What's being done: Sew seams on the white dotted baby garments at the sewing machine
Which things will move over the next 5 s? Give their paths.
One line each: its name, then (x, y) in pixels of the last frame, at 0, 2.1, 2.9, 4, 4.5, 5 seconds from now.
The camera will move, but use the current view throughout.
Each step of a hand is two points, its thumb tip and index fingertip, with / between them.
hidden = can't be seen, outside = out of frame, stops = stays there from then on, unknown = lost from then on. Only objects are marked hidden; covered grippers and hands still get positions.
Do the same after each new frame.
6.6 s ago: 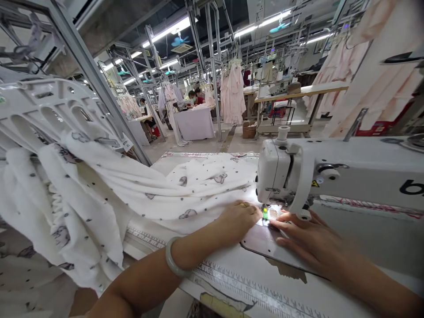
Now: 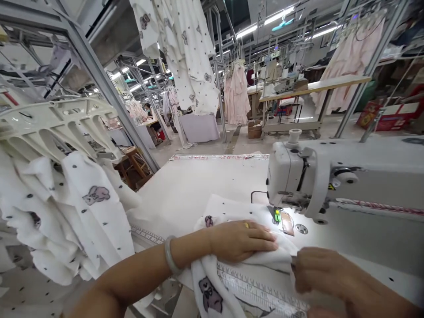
small ruffled bear-print yoke piece: (229, 256) (216, 240) (211, 241) (212, 243) (211, 243) (209, 239)
left hand: (262, 250)/(276, 250) (265, 230)/(275, 229) (268, 225)/(277, 229) (267, 226)/(278, 229) (264, 223)/(277, 223) (246, 203)/(260, 203)

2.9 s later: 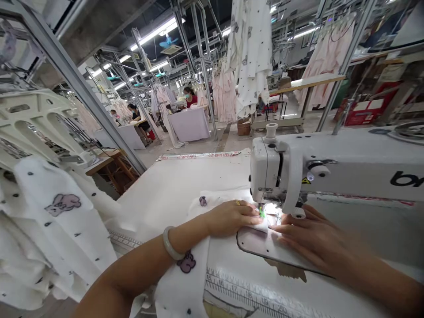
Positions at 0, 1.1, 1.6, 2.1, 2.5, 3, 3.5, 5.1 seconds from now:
small ruffled bear-print yoke piece: (195, 243) (197, 245) (197, 245) (195, 241) (209, 258) (220, 258) (222, 261) (221, 238)
left hand: (252, 221)/(262, 224) (252, 223)/(262, 224) (249, 219)/(261, 219) (232, 200)/(245, 199) (227, 199)/(227, 192) (259, 229)/(251, 217) (253, 238)/(266, 232) (255, 228)/(262, 227)
right hand: (281, 237)/(276, 237) (277, 241)/(266, 231) (278, 241)/(267, 226) (278, 237)/(266, 227) (277, 240)/(266, 228) (276, 264)/(272, 262) (275, 250)/(262, 235) unknown

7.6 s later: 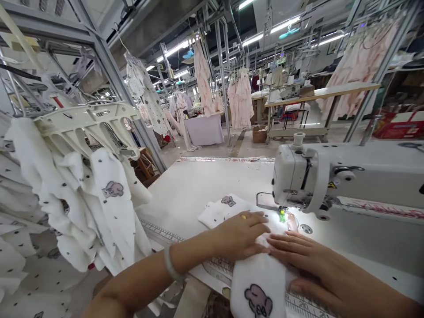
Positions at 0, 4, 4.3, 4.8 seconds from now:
small ruffled bear-print yoke piece: (248, 252) (197, 188) stops
large white dotted bear-print panel: (115, 205) (204, 241) (207, 232) (207, 225)
left hand: (269, 251)/(270, 234) (249, 208)/(255, 206) (271, 221)/(267, 216) (277, 216)/(273, 217)
right hand: (291, 285)/(267, 251) (308, 283)/(285, 253) (295, 248)/(274, 246) (292, 252)/(278, 239)

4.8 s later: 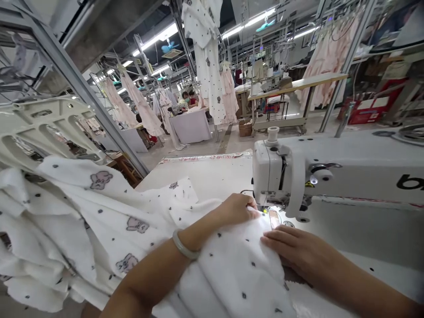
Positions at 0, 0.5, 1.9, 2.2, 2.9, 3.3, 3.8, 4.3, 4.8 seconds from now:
large white dotted bear-print panel: (185, 237) (182, 238) (181, 242) (181, 237) (185, 236) (180, 238) (178, 243) (179, 240) (173, 230)
left hand: (260, 214)/(256, 215) (262, 229)/(258, 229) (258, 226)/(255, 225) (262, 221)/(258, 221) (258, 214)/(257, 213) (267, 238)/(265, 218) (264, 256)/(263, 258) (268, 264)/(279, 262) (275, 249)/(274, 232)
right hand: (274, 257)/(260, 242) (283, 263)/(262, 260) (274, 248)/(270, 253) (282, 243)/(263, 238) (279, 237)/(263, 227) (285, 233)/(275, 231) outside (286, 304)/(278, 306) (287, 272)/(270, 269)

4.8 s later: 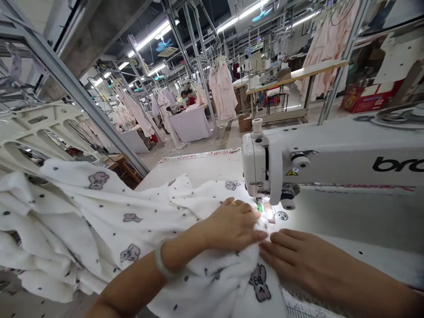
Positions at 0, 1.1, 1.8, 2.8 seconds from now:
left hand: (266, 239)/(266, 223) (252, 226)/(260, 225) (258, 235)/(261, 240) (249, 243)/(267, 235)
right hand: (277, 260)/(263, 258) (264, 235)/(264, 240) (276, 243)/(281, 252) (274, 231)/(277, 242)

